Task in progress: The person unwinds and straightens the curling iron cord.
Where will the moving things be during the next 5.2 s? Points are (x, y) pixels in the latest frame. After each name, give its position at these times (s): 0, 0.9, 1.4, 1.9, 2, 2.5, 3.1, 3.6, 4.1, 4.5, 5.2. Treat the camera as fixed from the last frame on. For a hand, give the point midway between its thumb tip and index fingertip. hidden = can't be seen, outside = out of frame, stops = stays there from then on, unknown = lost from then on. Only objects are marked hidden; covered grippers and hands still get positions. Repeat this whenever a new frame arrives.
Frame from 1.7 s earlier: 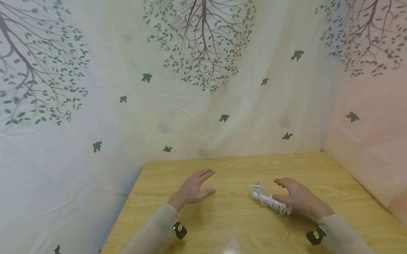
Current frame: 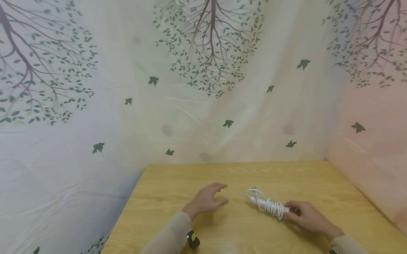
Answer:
white curling iron with cord: (274, 208) (253, 197) (244, 195) (237, 192) (236, 192) (231, 186) (228, 181) (228, 178) stops
left hand: (229, 192) (226, 191) (221, 189) (215, 185) (213, 184) (208, 178) (205, 172) (205, 168) stops
right hand: (283, 212) (262, 200) (253, 196) (247, 194) (246, 194) (240, 189) (237, 183) (237, 181) stops

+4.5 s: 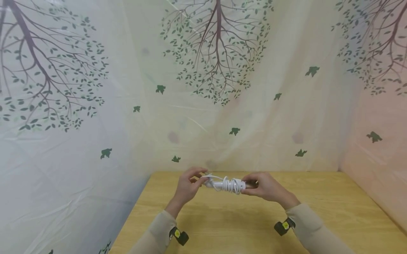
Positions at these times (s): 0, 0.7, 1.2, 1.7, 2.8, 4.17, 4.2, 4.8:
white curling iron with cord: (232, 186) (233, 186) (233, 187) (233, 187) (231, 189) (229, 194) (229, 193) (228, 198)
left hand: (208, 175) (209, 177) (208, 182) (207, 182) (217, 188) (231, 180) (232, 181) (233, 187)
right hand: (241, 188) (242, 189) (243, 189) (244, 190) (241, 191) (239, 194) (239, 194) (239, 198)

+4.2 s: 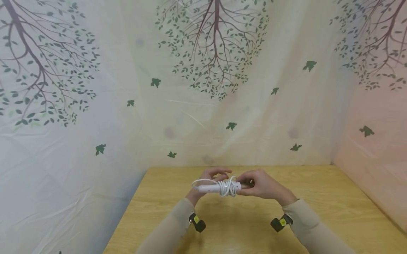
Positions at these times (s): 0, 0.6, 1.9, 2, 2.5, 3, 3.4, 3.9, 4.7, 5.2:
white curling iron with cord: (227, 188) (226, 192) (231, 195) (232, 195) (235, 190) (238, 184) (238, 181) (238, 178) (235, 182) (234, 186)
left hand: (229, 175) (231, 181) (218, 179) (216, 179) (210, 180) (206, 182) (205, 185) (206, 190) (207, 188) (205, 183)
right hand: (236, 188) (237, 192) (241, 195) (242, 195) (245, 192) (248, 187) (249, 185) (248, 182) (246, 185) (245, 188)

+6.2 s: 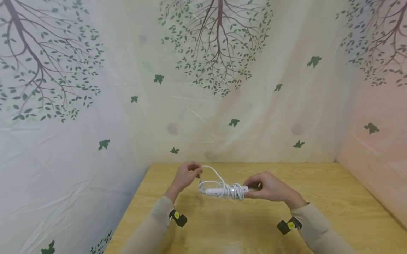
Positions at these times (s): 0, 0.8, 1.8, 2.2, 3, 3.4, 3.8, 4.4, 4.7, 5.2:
white curling iron with cord: (233, 191) (235, 194) (241, 185) (242, 181) (243, 179) (240, 181) stops
left hand: (203, 169) (202, 166) (195, 174) (194, 182) (195, 191) (196, 196) (201, 194) (220, 182) (229, 181) (239, 182)
right hand: (244, 192) (246, 195) (252, 187) (253, 184) (253, 183) (251, 184) stops

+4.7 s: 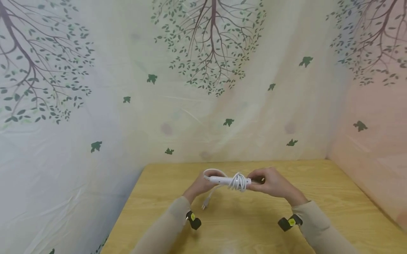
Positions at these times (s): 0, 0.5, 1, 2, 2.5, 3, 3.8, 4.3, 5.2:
white curling iron with cord: (235, 181) (235, 183) (234, 185) (235, 191) (236, 196) (238, 194) (243, 181) stops
left hand: (225, 180) (234, 181) (234, 183) (226, 175) (219, 170) (210, 169) (199, 182) (197, 189) (202, 198)
right hand: (246, 184) (246, 186) (246, 187) (246, 193) (248, 197) (249, 195) (254, 184) stops

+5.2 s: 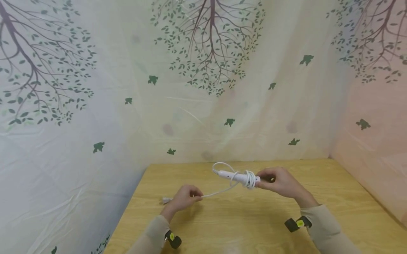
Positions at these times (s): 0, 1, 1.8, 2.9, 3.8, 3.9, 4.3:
white curling iron with cord: (245, 179) (239, 189) (235, 199) (239, 196) (247, 181) stops
left hand: (204, 197) (202, 192) (191, 179) (182, 170) (191, 195) (193, 200) (198, 216)
right hand: (255, 182) (251, 190) (247, 198) (249, 198) (257, 184) stops

